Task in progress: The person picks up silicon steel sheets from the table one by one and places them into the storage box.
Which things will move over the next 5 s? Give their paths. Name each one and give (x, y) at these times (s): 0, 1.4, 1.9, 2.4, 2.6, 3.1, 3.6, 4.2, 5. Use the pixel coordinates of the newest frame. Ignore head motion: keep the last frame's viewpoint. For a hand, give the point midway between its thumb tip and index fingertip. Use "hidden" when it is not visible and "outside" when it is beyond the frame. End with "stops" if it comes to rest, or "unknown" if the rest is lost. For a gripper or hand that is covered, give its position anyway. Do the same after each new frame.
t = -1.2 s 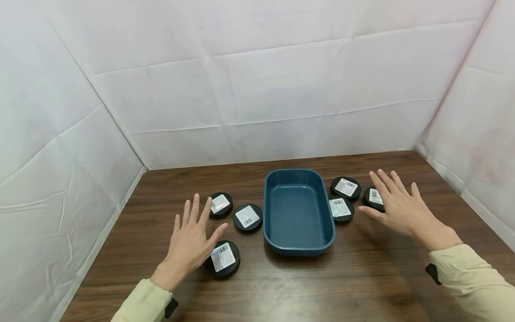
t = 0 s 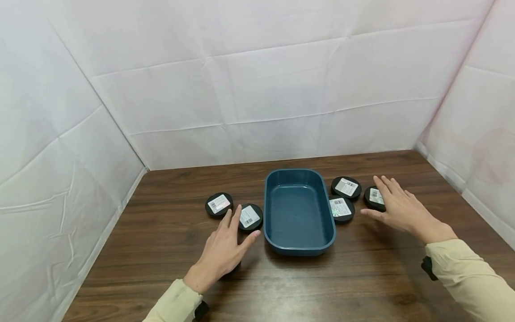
black round steel disc with white label: (377, 198) (377, 198) (377, 198) (378, 198) (378, 198) (378, 198) (378, 198) (379, 196) (364, 186)
left hand: (251, 215) (268, 222) stops
right hand: (365, 192) (372, 194) (375, 196) (376, 195) (376, 196) (376, 196) (377, 193) (378, 191) (362, 183)

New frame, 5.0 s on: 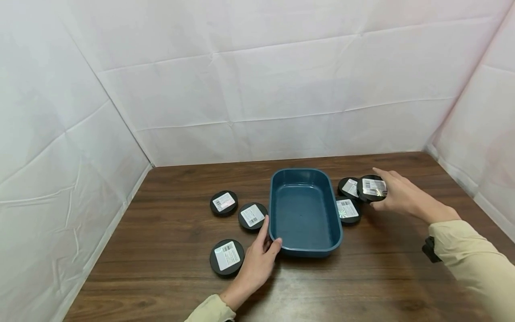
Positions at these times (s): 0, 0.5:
black round steel disc with white label: (373, 188) (361, 176)
right hand: (370, 185) (358, 174)

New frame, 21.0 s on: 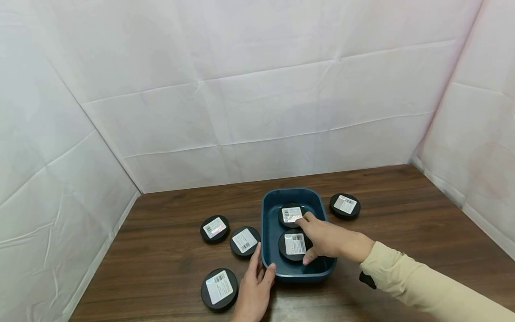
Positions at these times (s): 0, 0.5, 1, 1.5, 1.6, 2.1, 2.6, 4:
right hand: (298, 239) (298, 233) (303, 218) (311, 211) (314, 209) (329, 200) (336, 199) (341, 203)

